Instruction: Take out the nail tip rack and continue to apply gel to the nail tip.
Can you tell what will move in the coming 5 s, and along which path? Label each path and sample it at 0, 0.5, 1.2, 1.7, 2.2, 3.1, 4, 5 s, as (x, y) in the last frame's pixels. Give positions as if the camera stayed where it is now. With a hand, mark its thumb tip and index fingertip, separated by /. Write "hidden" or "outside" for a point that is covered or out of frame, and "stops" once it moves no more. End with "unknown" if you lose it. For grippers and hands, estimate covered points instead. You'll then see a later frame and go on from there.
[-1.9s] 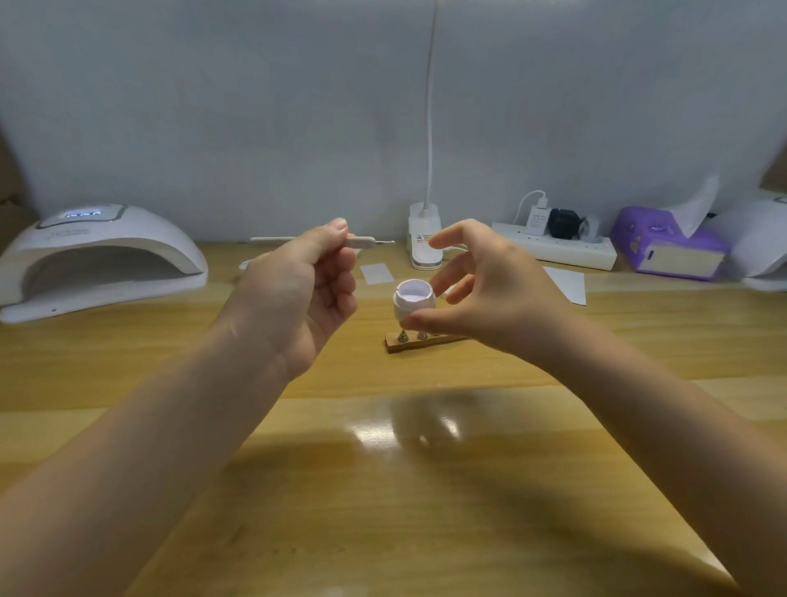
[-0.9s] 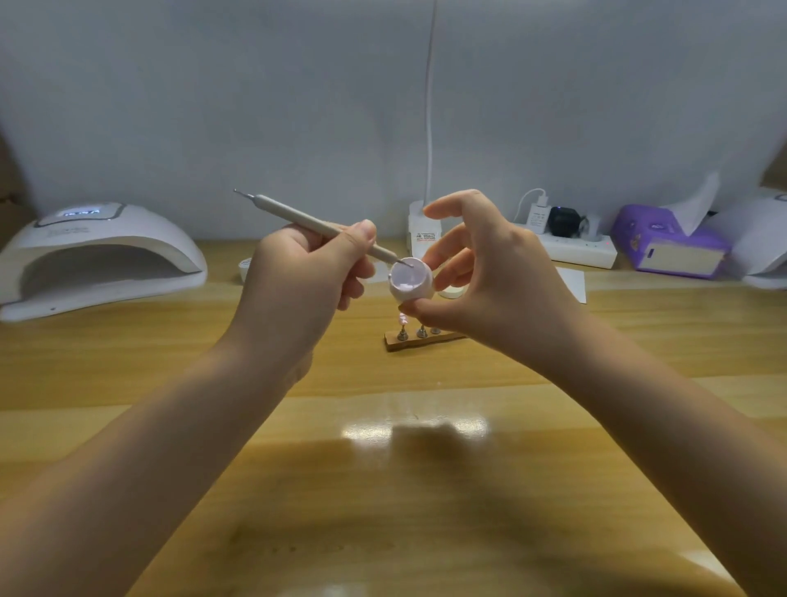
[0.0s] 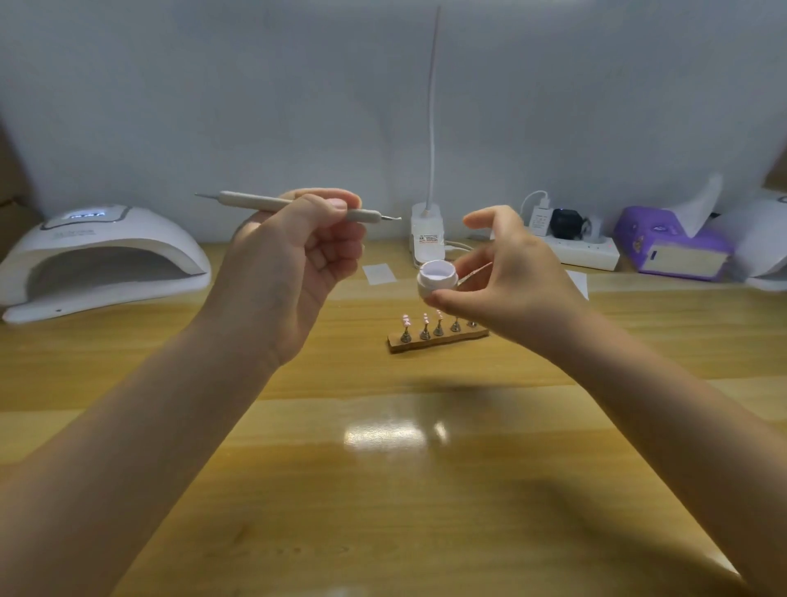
white double-ended dotting pen: (299, 207) (308, 218) (317, 236) (319, 243) (328, 254) (307, 248) (320, 250) (328, 260)
small open white gel jar: (437, 278) (494, 306) (508, 304) (508, 304) (508, 304) hidden hidden hidden
pink nail tip on metal stand: (439, 325) (439, 325) (439, 325) (442, 321) (442, 323) (428, 260) (422, 269) (423, 268)
left hand: (337, 210)/(357, 204) (343, 219)/(366, 214) (350, 235)/(370, 235) (351, 239)/(372, 240) (359, 254)/(377, 257) (366, 233)/(379, 237) (378, 240)/(391, 252) (384, 247)/(399, 252)
right hand: (422, 296)/(459, 217) (479, 307)/(519, 263) (480, 295)/(493, 277) (437, 322)/(440, 328) (440, 321)/(439, 326) (421, 269)/(418, 269) stops

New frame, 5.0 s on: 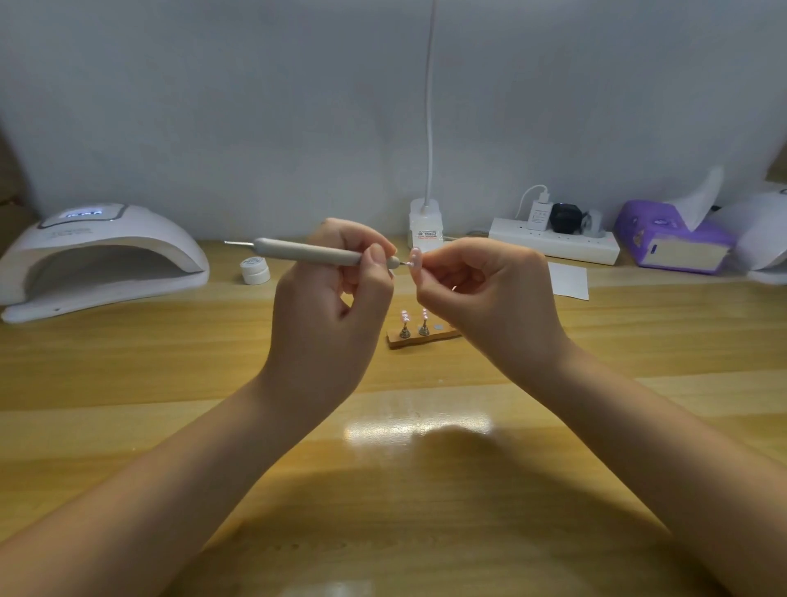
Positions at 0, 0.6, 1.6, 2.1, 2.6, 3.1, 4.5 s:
white double-ended dotting pen: (322, 255) (319, 254) (304, 250) (318, 255) stops
left hand: (379, 242)/(394, 247) (379, 243)/(395, 247) (369, 231)/(383, 235) (378, 239)/(394, 243) stops

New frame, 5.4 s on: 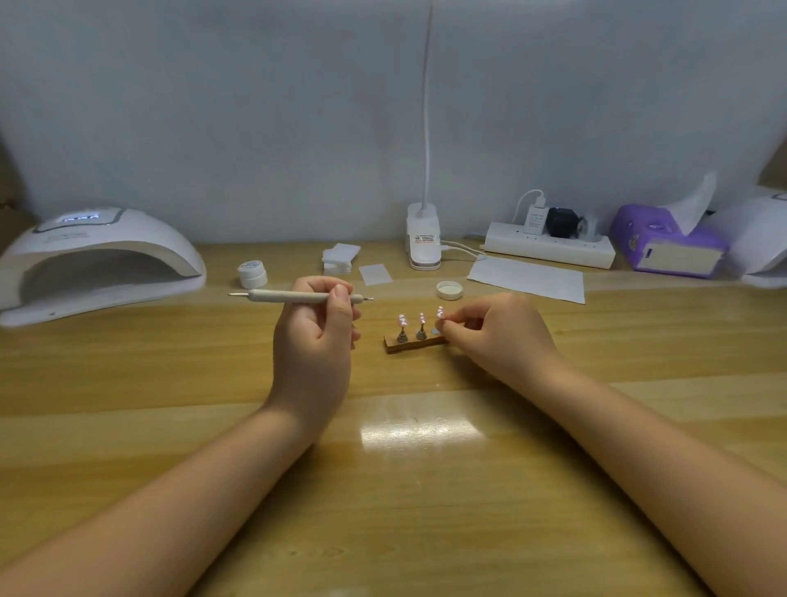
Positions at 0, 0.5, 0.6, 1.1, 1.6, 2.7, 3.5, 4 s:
white double-ended dotting pen: (301, 297) (308, 299) (307, 299) (306, 298) (304, 291) (341, 272) (303, 258) (316, 283)
small open white gel jar: hidden (505, 298) (505, 299) (504, 307) (506, 297) (413, 295) (404, 303) (466, 282)
left hand: (335, 282)/(351, 290) (341, 287)/(355, 295) (340, 286)/(354, 294) (338, 287)/(352, 295) (338, 279)/(356, 286) (384, 270)/(389, 275) (323, 228)/(333, 253) (342, 265)/(359, 278)
right hand: (439, 316)/(437, 317) (438, 324)/(450, 334) (450, 315)/(464, 328) (494, 319)/(522, 264) (491, 300)/(534, 243) (405, 323)/(422, 206) (390, 327)/(418, 227) (449, 287)/(478, 226)

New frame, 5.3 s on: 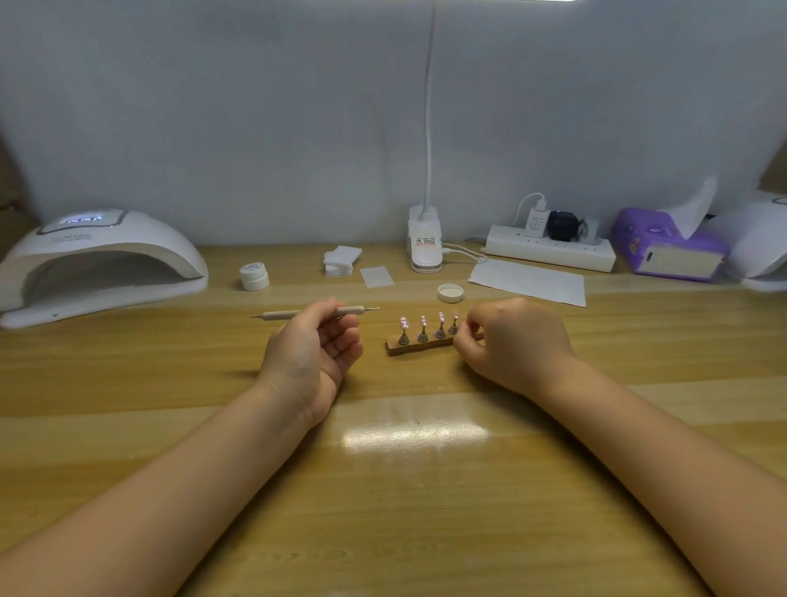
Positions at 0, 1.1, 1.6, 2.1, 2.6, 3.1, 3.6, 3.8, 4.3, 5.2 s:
white double-ended dotting pen: (316, 313) (319, 279) (318, 288) (327, 314) (337, 324) (339, 324) (343, 322) (344, 323) (342, 323) (330, 322)
pink nail tip on metal stand: (455, 325) (453, 302) (413, 321) (418, 311) (413, 316) stops
left hand: (338, 299)/(350, 305) (342, 270)/(357, 283) (357, 276)/(365, 284) (371, 299)/(387, 294) (381, 305)/(394, 298) (385, 307)/(394, 298) (383, 306)/(395, 298) (384, 306)/(395, 300) (383, 305)/(395, 299) (370, 300)/(381, 292)
right hand: (458, 317)/(469, 333) (445, 306)/(443, 308) (412, 322)/(413, 323) (413, 320)/(412, 318) (412, 323)/(412, 319) (413, 321)/(412, 318) (413, 321)/(410, 316) stops

